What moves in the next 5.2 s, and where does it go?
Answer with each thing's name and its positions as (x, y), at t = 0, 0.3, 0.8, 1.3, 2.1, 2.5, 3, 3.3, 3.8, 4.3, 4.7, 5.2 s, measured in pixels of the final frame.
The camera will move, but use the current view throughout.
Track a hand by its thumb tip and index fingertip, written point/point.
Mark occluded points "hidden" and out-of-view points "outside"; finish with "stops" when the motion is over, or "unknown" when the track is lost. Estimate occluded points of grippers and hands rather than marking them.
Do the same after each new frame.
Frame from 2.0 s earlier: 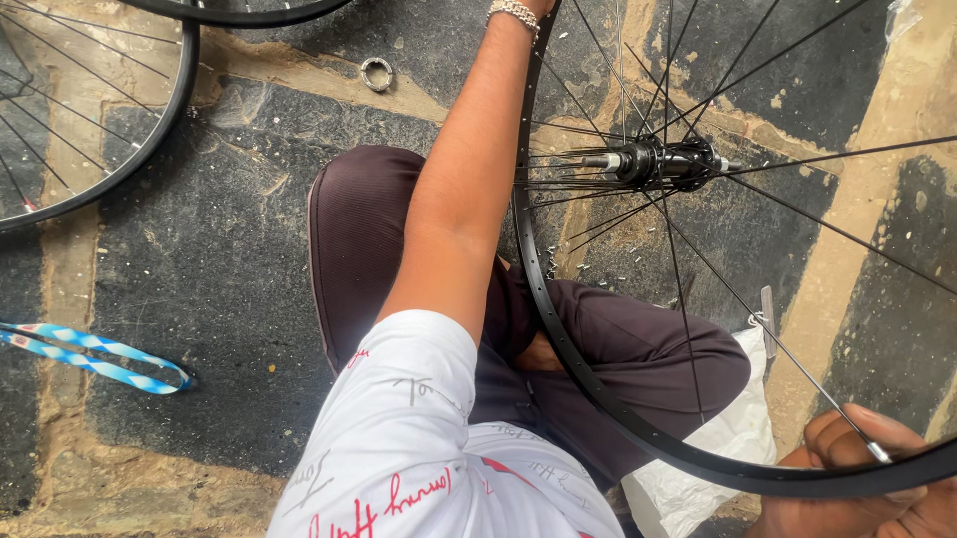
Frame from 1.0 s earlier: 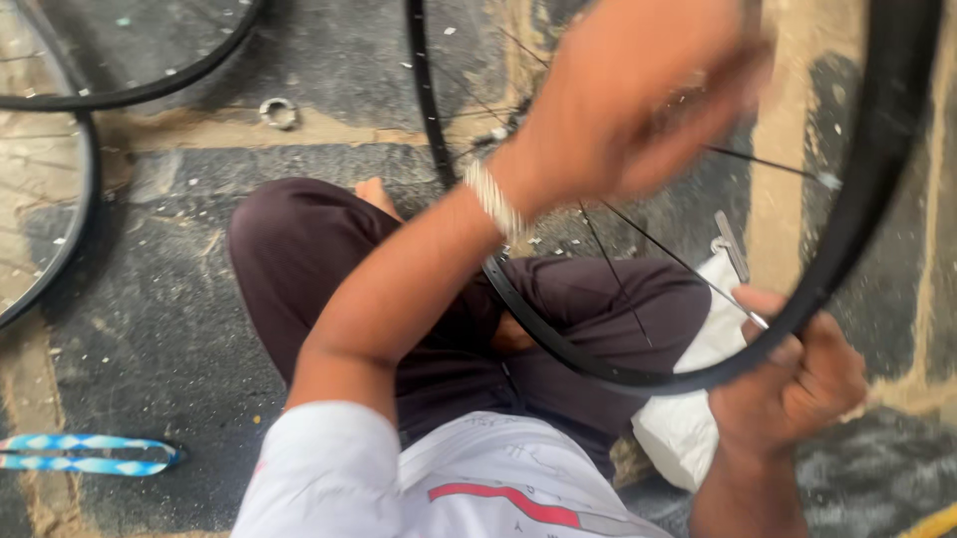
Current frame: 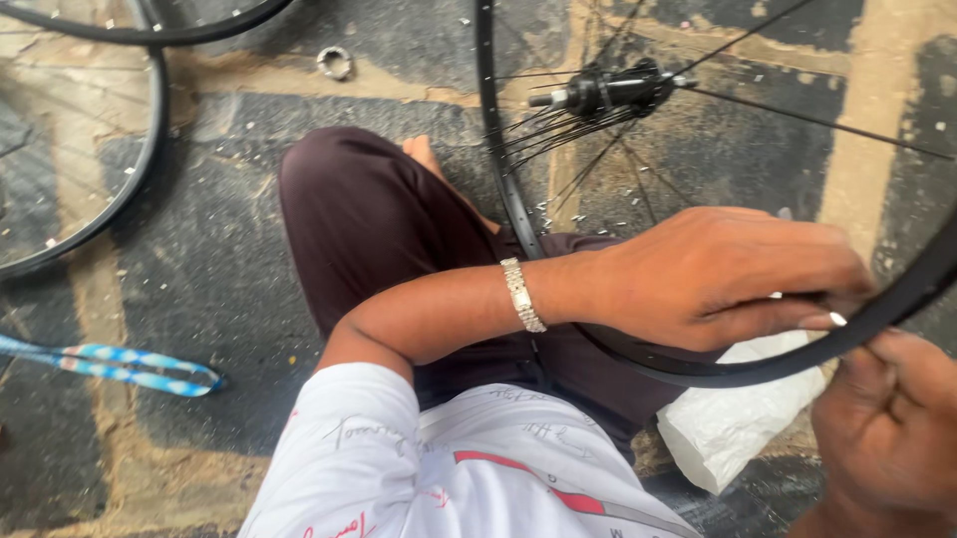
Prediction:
partly laced black bicycle wheel: (616, 90) (614, 90) (617, 93) (630, 87) (616, 88) (619, 93) (622, 100) (622, 103) (625, 97) (625, 95) (626, 102) (743, 160)
left hand: (824, 333)/(840, 309) (824, 336)/(841, 310) (816, 338)/(852, 303) (827, 336)/(857, 300) (831, 336)/(813, 312) (821, 340)/(807, 319) (819, 346)/(810, 327) (821, 345)/(810, 326) (810, 336)/(846, 304) (814, 341)/(835, 309) (802, 330)/(828, 318) (813, 317)/(803, 310)
right hand: (839, 349)/(851, 351) (837, 342)/(837, 334) (855, 348)/(831, 335) (850, 346)/(828, 336) unknown

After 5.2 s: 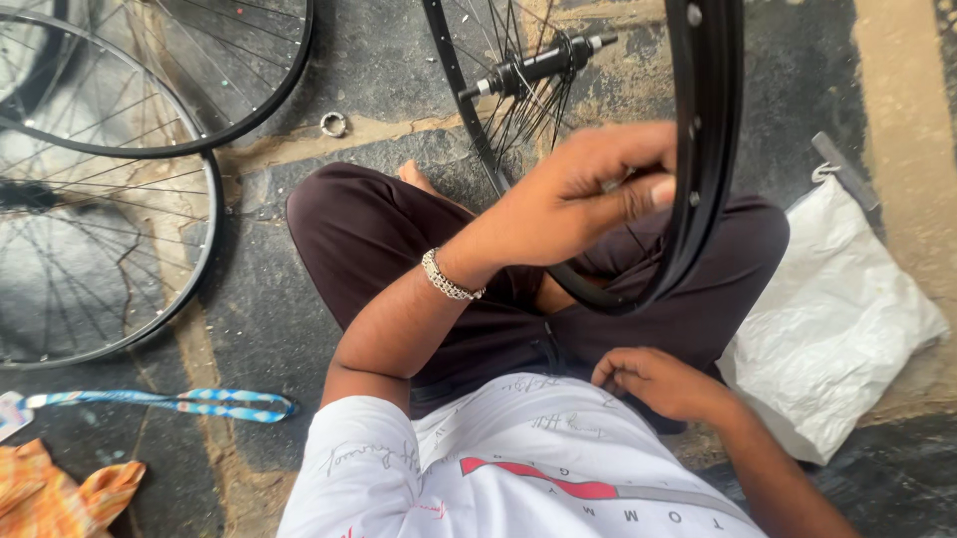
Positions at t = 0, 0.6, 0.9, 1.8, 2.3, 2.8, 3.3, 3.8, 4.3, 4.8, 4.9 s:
partly laced black bicycle wheel: (538, 67) (594, 65) (612, 59) (617, 72) (613, 73) (617, 69) (597, 67) stops
small silver spoke nipple: hidden hidden hidden hidden (730, 276) (711, 257) hidden hidden hidden hidden hidden
left hand: (676, 191)/(678, 189) (666, 225)/(673, 155) (661, 244)/(678, 217) (657, 219)/(668, 234) (662, 205)/(674, 224) (664, 207)/(681, 222) (659, 207)/(676, 217) (660, 225)/(681, 218) (659, 221)/(691, 189) (669, 220)/(685, 228) (672, 219)/(688, 226)
right hand: (618, 375)/(603, 380) (714, 267)/(691, 225) (688, 266)/(677, 242) (722, 276)/(719, 263) (740, 281)/(731, 266) (708, 269)/(730, 256) (705, 252)/(732, 243) (695, 260)/(721, 250) (725, 246)/(725, 249) (711, 245)/(723, 243) (708, 242)/(728, 239)

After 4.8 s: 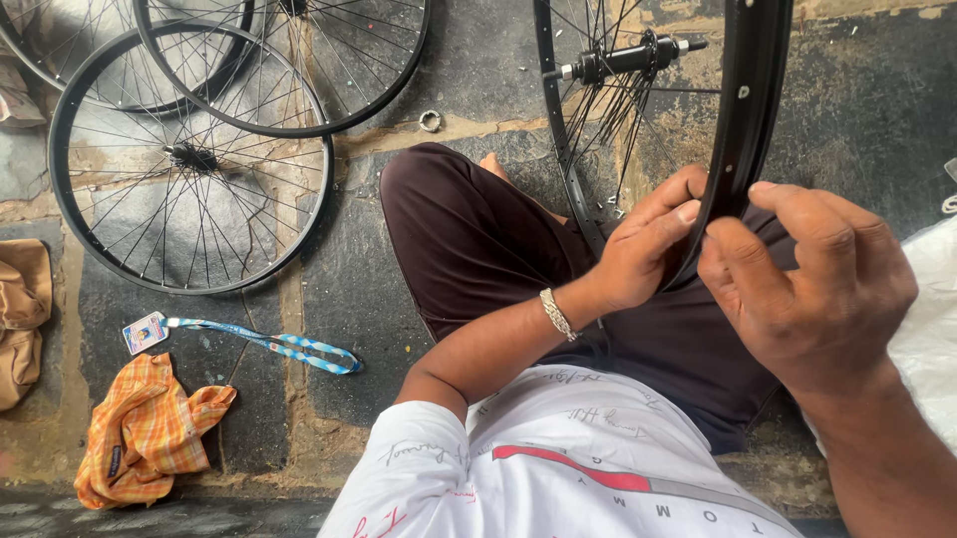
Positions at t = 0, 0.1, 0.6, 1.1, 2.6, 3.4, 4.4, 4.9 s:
partly laced black bicycle wheel: (624, 60) (626, 63) (626, 62) (622, 64) (595, 63) (598, 59) (646, 59) (661, 60)
left hand: (694, 208)/(713, 218) (698, 207)/(716, 216) (697, 206)/(723, 208) (702, 199)/(739, 200) (713, 193)/(754, 211) (708, 173)/(752, 203) (641, 143)/(612, 120) (671, 175)/(651, 214)
right hand: (724, 226)/(733, 222) (720, 222)/(738, 217) (732, 220)/(732, 224) (715, 228)/(735, 221) (744, 221)/(752, 221) (673, 269)/(763, 204) (660, 270)/(678, 246) (656, 256)/(655, 227)

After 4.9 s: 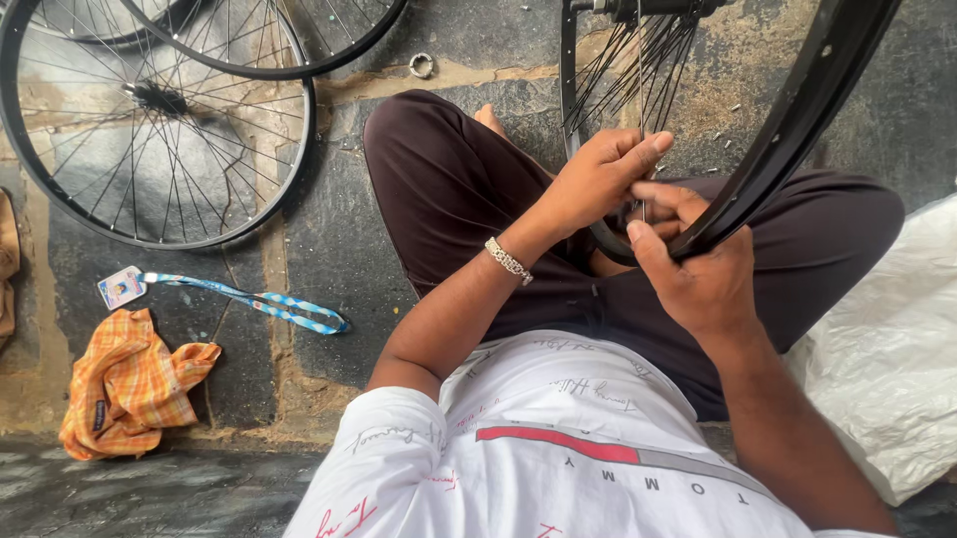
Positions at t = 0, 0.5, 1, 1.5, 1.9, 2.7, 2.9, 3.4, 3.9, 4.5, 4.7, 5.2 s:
partly laced black bicycle wheel: (658, 7) outside outside outside outside outside outside outside outside outside (546, 11) (517, 32)
small silver spoke nipple: hidden hidden hidden hidden hidden hidden hidden hidden hidden hidden (693, 171) (583, 156)
left hand: (660, 140)/(636, 181) (607, 64)/(631, 30) (596, 28)/(612, 10) (640, 121)/(630, 105) (674, 131)/(647, 136) (651, 186)/(633, 195) (652, 186)/(653, 177) (602, 199)/(615, 180) (600, 204)/(618, 160) (575, 197)/(587, 134) stops
right hand: (638, 230)/(639, 199) (632, 228)/(628, 220) (637, 202)/(632, 194) (683, 179)/(678, 175) (608, 269)/(646, 199) (693, 167)/(706, 158) (711, 167)/(716, 160) (706, 132)/(708, 122) (717, 152)/(718, 139) (707, 180)/(700, 177) (701, 172)/(695, 166) (585, 167)/(592, 147)

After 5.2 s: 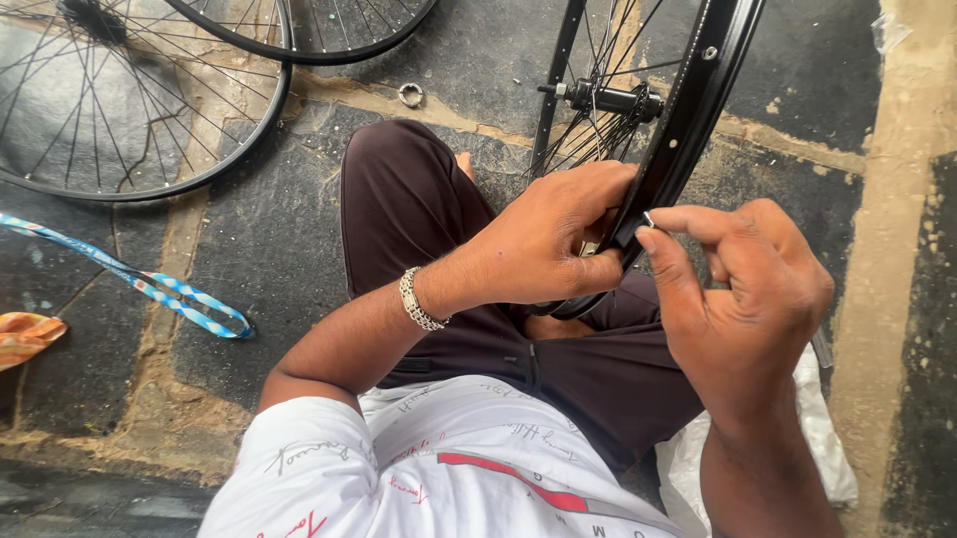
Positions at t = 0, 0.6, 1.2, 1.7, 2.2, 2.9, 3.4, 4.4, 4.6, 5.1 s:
partly laced black bicycle wheel: (613, 102) (632, 98) (620, 102) (621, 103) (614, 109) (613, 108) (621, 111) (630, 112) (618, 114) (602, 114)
left hand: (615, 260)/(639, 205) (628, 253)/(642, 208) (650, 217)/(666, 201) (653, 230)/(664, 220) (668, 238)/(672, 230) (659, 237)/(678, 227) (664, 242)/(676, 239) (660, 234)/(654, 235) (663, 226)/(669, 234) (671, 209)/(693, 210)
right hand: (644, 230)/(665, 214) (652, 220)/(675, 208) (659, 228)/(685, 219) (670, 233)/(693, 232) (672, 245)/(698, 240) (675, 244)/(695, 245) (696, 261)/(733, 253) (581, 424)/(571, 417) (596, 399)/(589, 384) (640, 323)/(645, 315)

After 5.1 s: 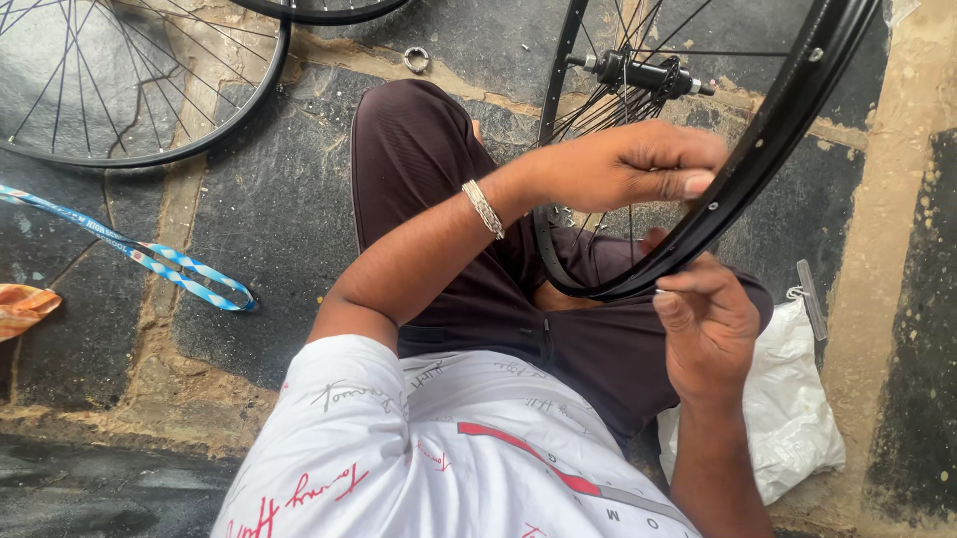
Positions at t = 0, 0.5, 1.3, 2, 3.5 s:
small silver spoke nipple: (659, 290) (705, 270) (719, 279) (698, 291) hidden
left hand: (709, 180)/(728, 183) (663, 255)/(651, 250) (675, 235)/(686, 246) (667, 250)/(681, 259) (678, 264)/(686, 264)
right hand: (661, 300)/(665, 292) (712, 273)/(715, 270) (720, 286)/(725, 278) (699, 295)/(715, 295) (686, 280)/(708, 276)

